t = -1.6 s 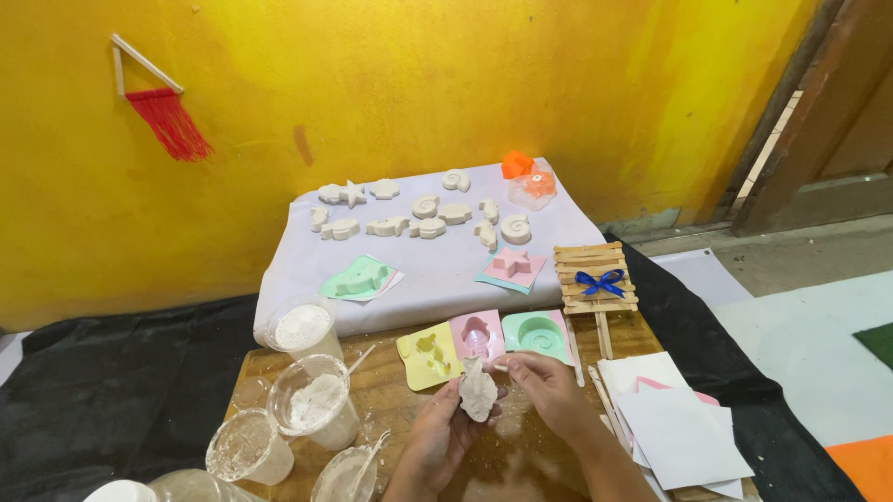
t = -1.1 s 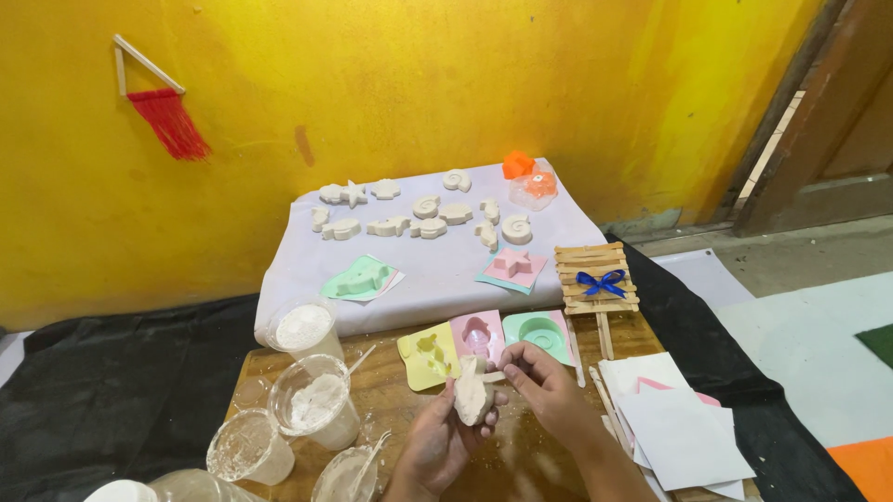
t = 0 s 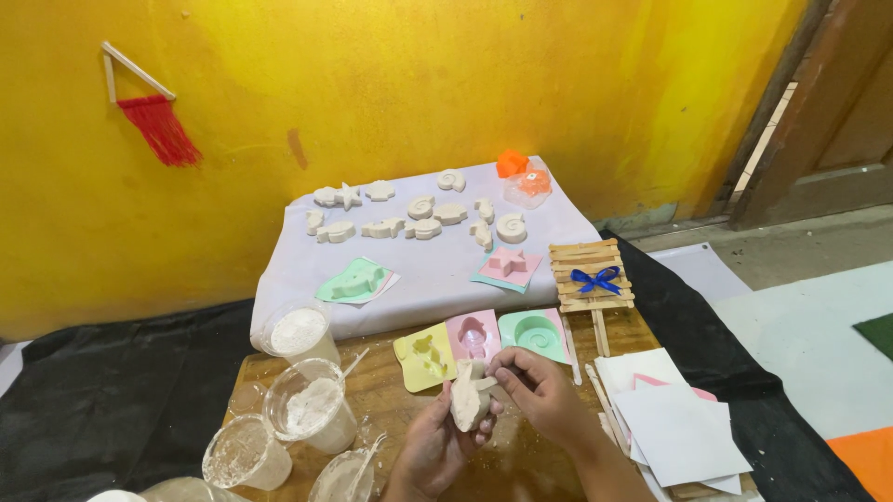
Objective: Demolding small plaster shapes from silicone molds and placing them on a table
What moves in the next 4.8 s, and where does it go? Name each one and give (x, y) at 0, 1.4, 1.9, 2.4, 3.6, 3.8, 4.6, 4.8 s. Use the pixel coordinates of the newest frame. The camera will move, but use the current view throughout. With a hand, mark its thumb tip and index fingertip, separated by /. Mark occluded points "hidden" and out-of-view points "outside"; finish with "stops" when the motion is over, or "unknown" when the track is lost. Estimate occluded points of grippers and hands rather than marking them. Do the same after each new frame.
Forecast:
white plaster fish shape: (469, 396) (468, 400) (467, 401) (464, 391) (453, 373) stops
left hand: (447, 384)/(485, 375) (446, 385)/(491, 386) (445, 384)/(489, 381) (439, 381)/(479, 365) (430, 374)/(452, 359) stops

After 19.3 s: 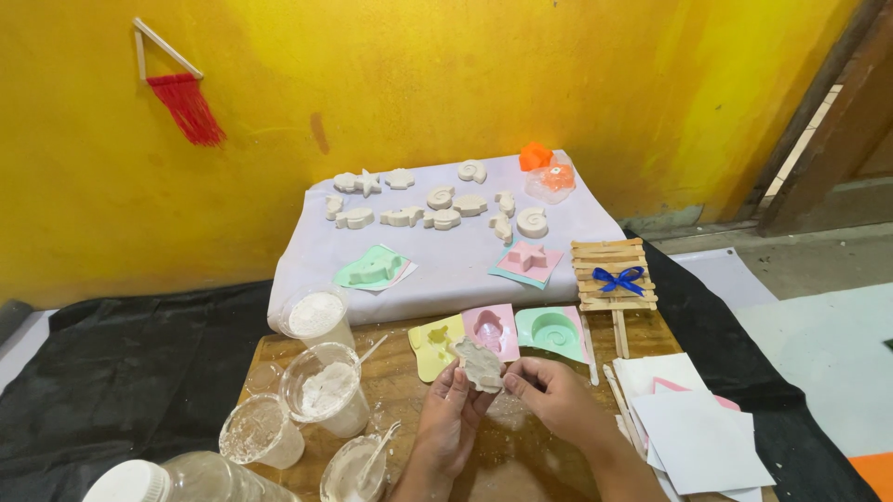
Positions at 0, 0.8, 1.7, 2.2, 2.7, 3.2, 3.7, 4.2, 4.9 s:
white plaster fish shape: (480, 365) (484, 367) (483, 377) (499, 392) stops
small wooden scraping stick: (500, 381) (502, 374) (513, 361) (507, 375) (508, 374) (506, 377) (512, 368) (514, 367) (513, 360)
left hand: (462, 371)/(477, 354) (466, 372)/(479, 352) (463, 371)/(487, 367) (479, 378)/(497, 379) (481, 376)/(496, 384) stops
right hand: (505, 377)/(511, 394) (514, 370)/(519, 386) (527, 355)/(525, 377) (515, 362)/(522, 377) (519, 361)/(529, 375) (519, 362)/(525, 377) (525, 355)/(532, 371) stops

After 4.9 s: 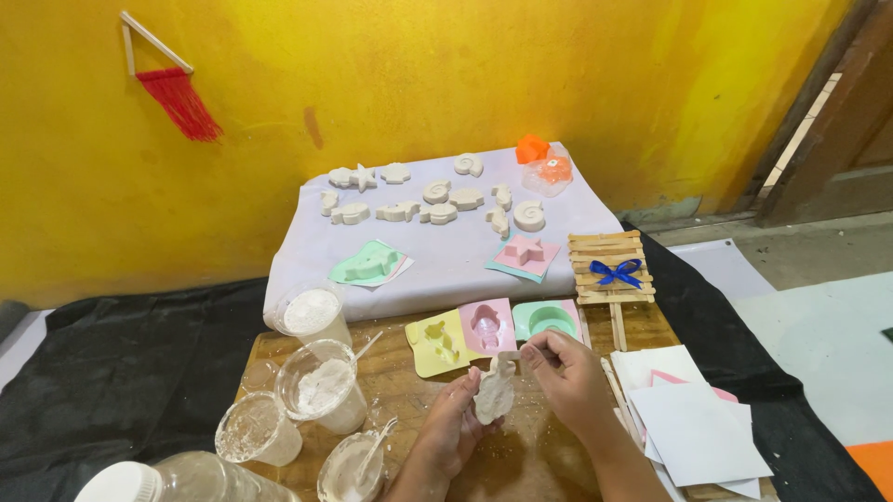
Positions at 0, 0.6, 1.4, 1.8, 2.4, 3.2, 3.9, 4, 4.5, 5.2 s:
small wooden scraping stick: (511, 356) (511, 354) (546, 341) (554, 337) (542, 330) (548, 341) (544, 335) (536, 340) stops
left hand: (477, 372)/(494, 382) (471, 370)/(491, 375) (495, 380)/(503, 384) (496, 382)/(503, 389) (477, 371)/(490, 373) (480, 376)/(493, 382) (475, 372)/(492, 377) (478, 372)/(493, 378) (481, 376)/(495, 381) (482, 378)/(495, 384)
right hand: (525, 346)/(527, 364) (527, 345)/(527, 362) (508, 366)/(529, 364) (521, 351)/(546, 363) (524, 354)/(545, 365) (507, 362)/(538, 365) (503, 372)/(526, 358) (498, 373)/(524, 361) stops

